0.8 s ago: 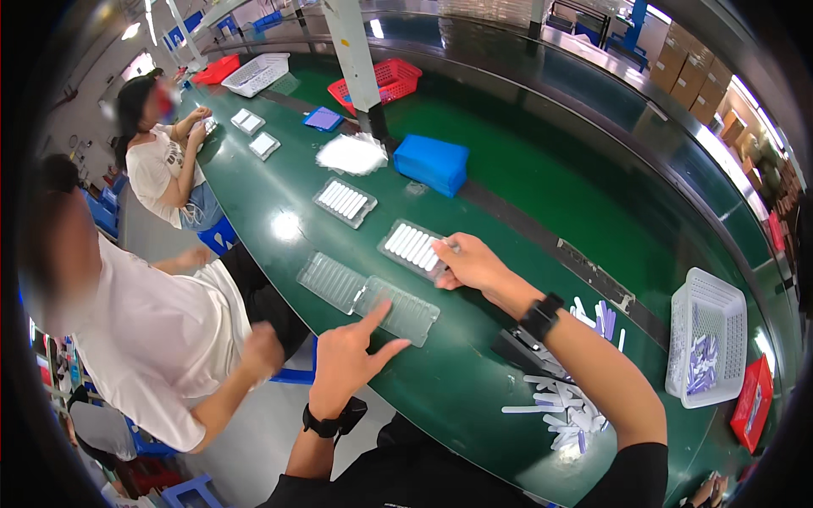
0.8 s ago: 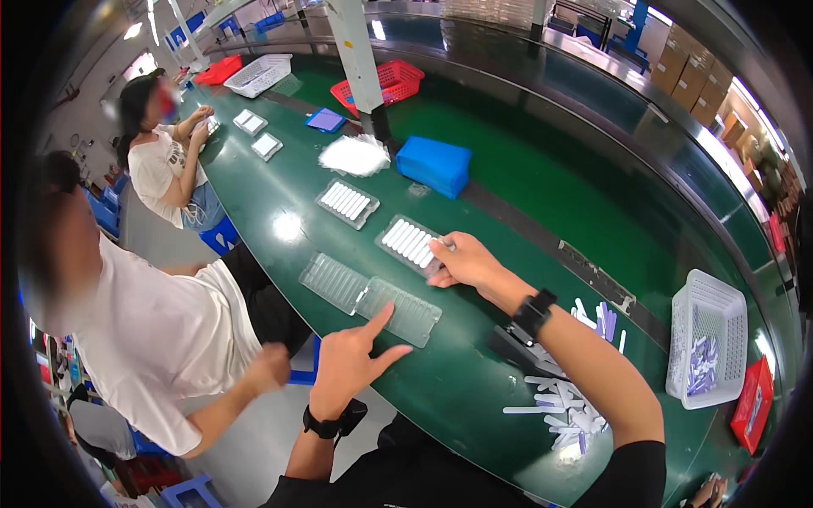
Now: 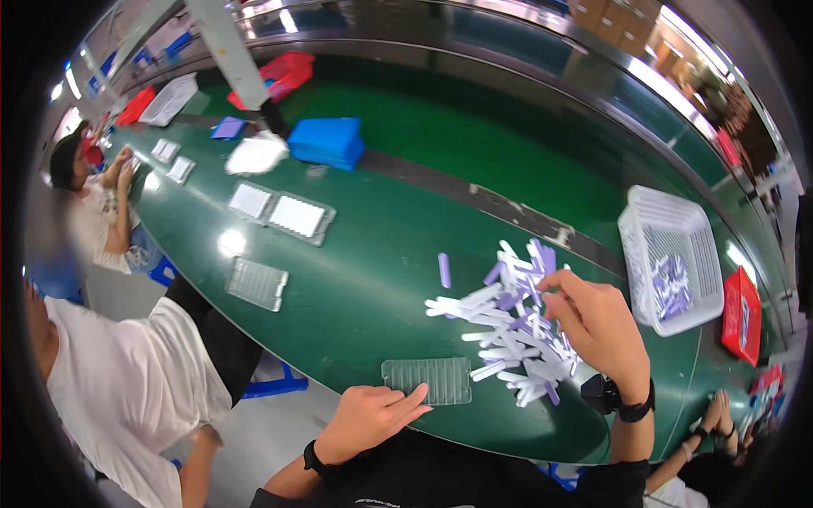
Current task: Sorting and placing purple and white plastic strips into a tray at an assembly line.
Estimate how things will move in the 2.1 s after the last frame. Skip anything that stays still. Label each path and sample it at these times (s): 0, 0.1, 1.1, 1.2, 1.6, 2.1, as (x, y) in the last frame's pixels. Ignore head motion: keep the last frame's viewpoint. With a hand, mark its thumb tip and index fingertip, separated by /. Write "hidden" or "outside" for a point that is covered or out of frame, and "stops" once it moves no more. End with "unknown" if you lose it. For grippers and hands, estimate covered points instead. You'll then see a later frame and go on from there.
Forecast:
empty clear plastic tray: (427, 380) (444, 379) (450, 390) stops
purple plastic strip: hidden hidden (519, 329) (519, 330) (505, 321) (486, 310)
left hand: (424, 412)/(425, 391) (440, 410)/(442, 390) (475, 259)/(473, 261) (475, 260)/(474, 261) (481, 289)/(481, 284) (491, 318)/(485, 308)
right hand: (547, 306)/(544, 296) (570, 327)/(570, 319) (526, 342)/(529, 321) (524, 339)/(528, 322) (549, 297)/(553, 298) (562, 322)/(561, 303)

